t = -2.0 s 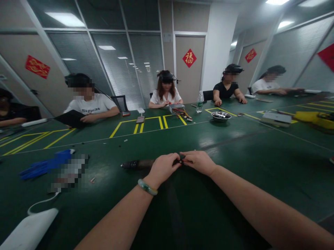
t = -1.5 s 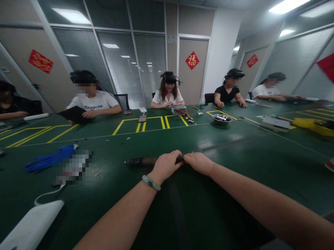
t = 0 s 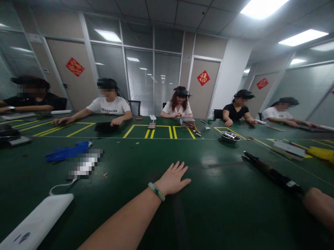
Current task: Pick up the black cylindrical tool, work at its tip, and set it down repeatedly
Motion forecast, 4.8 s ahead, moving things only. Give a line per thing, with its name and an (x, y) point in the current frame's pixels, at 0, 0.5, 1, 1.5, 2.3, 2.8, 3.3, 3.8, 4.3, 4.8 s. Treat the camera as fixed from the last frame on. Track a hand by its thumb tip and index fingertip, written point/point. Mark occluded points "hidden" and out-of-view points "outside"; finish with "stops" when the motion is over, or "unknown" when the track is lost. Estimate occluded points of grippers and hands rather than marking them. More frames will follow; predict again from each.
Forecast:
black corded electric screwdriver: hidden (267, 171) (267, 171) (267, 171) (265, 169) (242, 164) (168, 170) stops

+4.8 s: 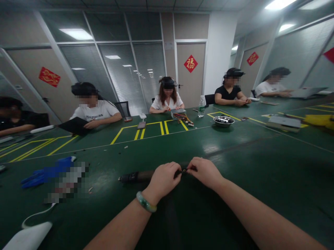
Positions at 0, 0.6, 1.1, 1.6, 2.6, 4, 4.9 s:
black corded electric screwdriver: (152, 176) (150, 176) (150, 176) (151, 176) (148, 177) hidden (253, 150)
left hand: (180, 175)/(181, 173) (180, 176)/(181, 174) (180, 175)/(181, 174) (181, 176)/(181, 173) (180, 176)/(180, 174) (181, 180)/(179, 163) (177, 181)/(181, 166)

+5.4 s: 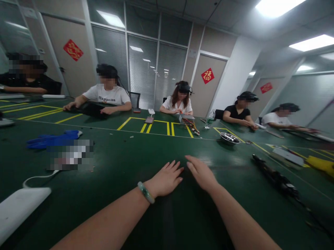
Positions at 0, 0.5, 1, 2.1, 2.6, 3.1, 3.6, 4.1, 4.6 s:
black corded electric screwdriver: (274, 176) (275, 177) (262, 171) (153, 173) (163, 174) (166, 176) (163, 175) (158, 176) (155, 177)
left hand: (182, 180)/(186, 169) (184, 179)/(186, 168) (185, 179)/(187, 167) (181, 170)/(181, 167) (181, 174)/(182, 172) (182, 177)/(183, 175) stops
right hand: (192, 164)/(189, 157) (272, 176)/(293, 181) (267, 175)/(278, 177) (194, 185)/(195, 183) (196, 180)/(195, 181) (193, 173)/(192, 174) (191, 177)/(190, 177) stops

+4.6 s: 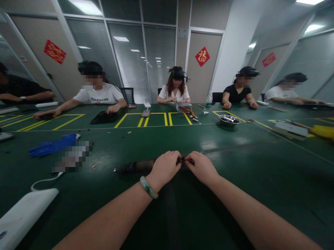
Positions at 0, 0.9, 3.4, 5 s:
black corded electric screwdriver: (149, 166) (148, 166) (256, 148) hidden
left hand: (181, 164)/(180, 160) (181, 164)/(180, 162) (182, 166)/(180, 152) (186, 173)/(188, 159)
right hand: (187, 162)/(186, 162) (187, 162)/(186, 162) (205, 159)/(206, 143) unknown

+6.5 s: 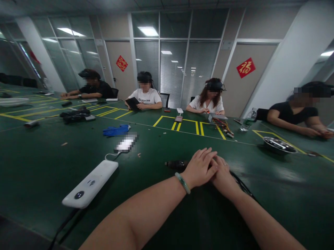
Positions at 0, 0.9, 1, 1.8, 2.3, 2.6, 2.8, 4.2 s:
black corded electric screwdriver: (196, 167) (191, 164) (191, 163) (195, 165) (193, 165) (193, 165) (192, 164) (333, 199)
left hand: (218, 167)/(217, 153) (207, 174)/(211, 166) (204, 173)/(208, 167) (215, 177)/(215, 174) (214, 176)/(215, 174) (214, 176)/(215, 175) (214, 176)/(215, 175) (219, 178)/(221, 163)
right hand: (210, 169)/(206, 158) (239, 183)/(236, 183) (236, 183)/(233, 183) (226, 175)/(224, 174) (222, 179)/(221, 178) stops

